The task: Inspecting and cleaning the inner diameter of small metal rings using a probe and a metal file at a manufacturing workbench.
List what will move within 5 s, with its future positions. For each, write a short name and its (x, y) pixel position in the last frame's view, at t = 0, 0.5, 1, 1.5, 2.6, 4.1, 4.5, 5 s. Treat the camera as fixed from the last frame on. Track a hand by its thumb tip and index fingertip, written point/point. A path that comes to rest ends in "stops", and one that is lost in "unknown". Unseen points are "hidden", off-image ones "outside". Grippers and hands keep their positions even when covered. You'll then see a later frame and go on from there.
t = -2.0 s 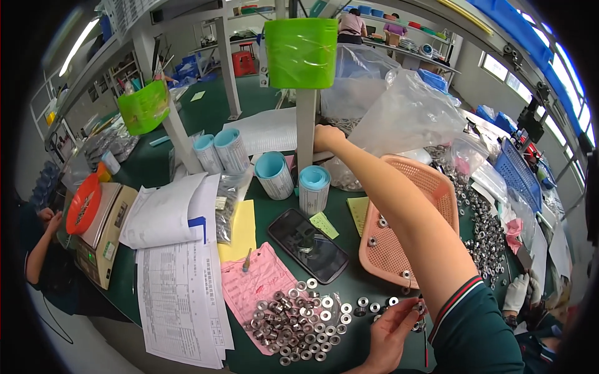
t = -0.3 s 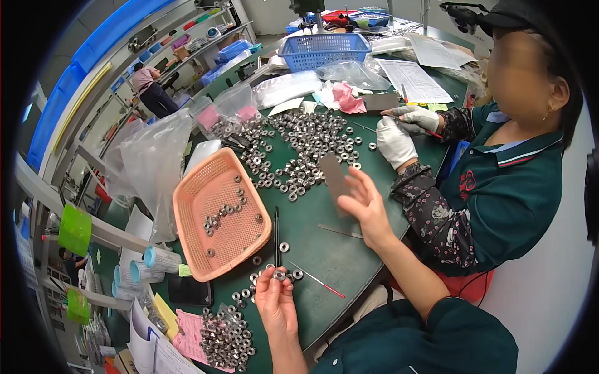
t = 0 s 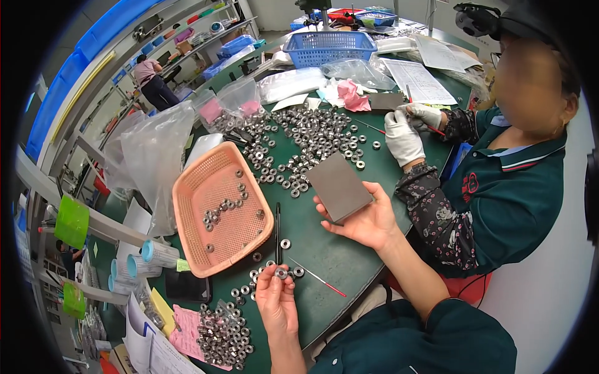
small metal ring: (281, 273) (288, 271) (289, 271) (276, 275) (250, 289) (207, 312) (224, 308) (221, 303)
dark gray sanding sponge: (339, 187) (312, 189) (142, 209) (129, 221) (137, 227) (137, 227) (137, 227) hidden
dark gray sanding sponge: hidden hidden hidden hidden hidden (121, 190) (129, 193) (341, 195)
left hand: (274, 278)/(269, 268) (281, 279)/(280, 268) (284, 281)/(285, 266) (269, 283)/(271, 272) (243, 300)/(240, 288) (209, 318)/(201, 310) (223, 316)/(215, 306) (215, 307)/(210, 299)
right hand: (361, 184)/(326, 184) (341, 181)/(301, 191) (171, 174)/(162, 189) (128, 214)/(136, 220) (145, 214)/(148, 208) (132, 203)/(126, 178) (142, 213)/(136, 174) (373, 203)/(326, 199)

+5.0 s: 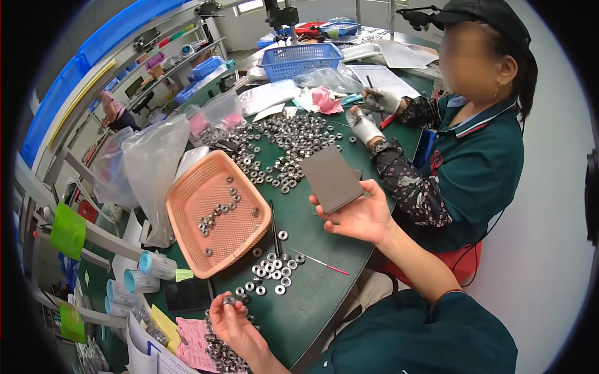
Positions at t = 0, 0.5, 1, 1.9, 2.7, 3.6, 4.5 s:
small metal ring: (229, 300) (264, 286) (288, 262) (291, 261) (283, 268) (289, 255) (237, 292)
dark gray sanding sponge: (331, 179) (325, 193) (318, 205) (310, 226) (317, 242) (325, 229) (120, 214)
left hand: (224, 305)/(218, 298) (261, 292)/(252, 283) (285, 266)/(279, 258) (285, 266)/(281, 257) (274, 274)/(272, 264) (284, 263)/(280, 250) (248, 301)/(236, 298)
right hand: (359, 181)/(319, 184) (335, 223)/(348, 172) (331, 234)/(341, 183) (325, 257)/(330, 200) (330, 276)/(330, 226) (333, 254)/(321, 210) (109, 219)/(123, 217)

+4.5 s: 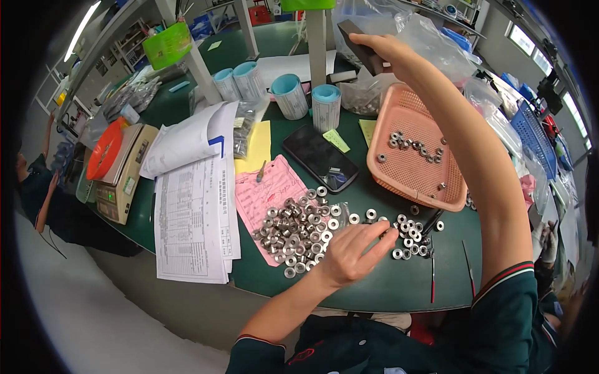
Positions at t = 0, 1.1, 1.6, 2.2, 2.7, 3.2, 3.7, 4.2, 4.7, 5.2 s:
small metal ring: (394, 227) hidden hidden (332, 258) (328, 256) (389, 262) (439, 264) hidden hidden hidden
gray sanding sponge with pale edges: hidden hidden hidden (46, 267) (67, 254) (347, 353) (486, 304) (456, 281) (466, 266) (453, 276)
left hand: (386, 242)/(393, 232) (383, 253)/(393, 231) (373, 221)/(373, 208) (337, 263)/(328, 257) (330, 259)/(323, 250) (321, 262)/(320, 253) (432, 258)/(438, 250) (433, 260)/(437, 250) (432, 260)/(437, 250) (429, 257)/(433, 247)
right hand: (347, 37)/(357, 52) (358, 40)/(361, 46) (116, 127)/(130, 113) (71, 274)/(54, 216) (81, 277)/(67, 227) (397, 290)/(327, 276) (468, 325)/(482, 284) (433, 295)/(464, 267) (439, 279)/(469, 254) (428, 292)/(458, 263)

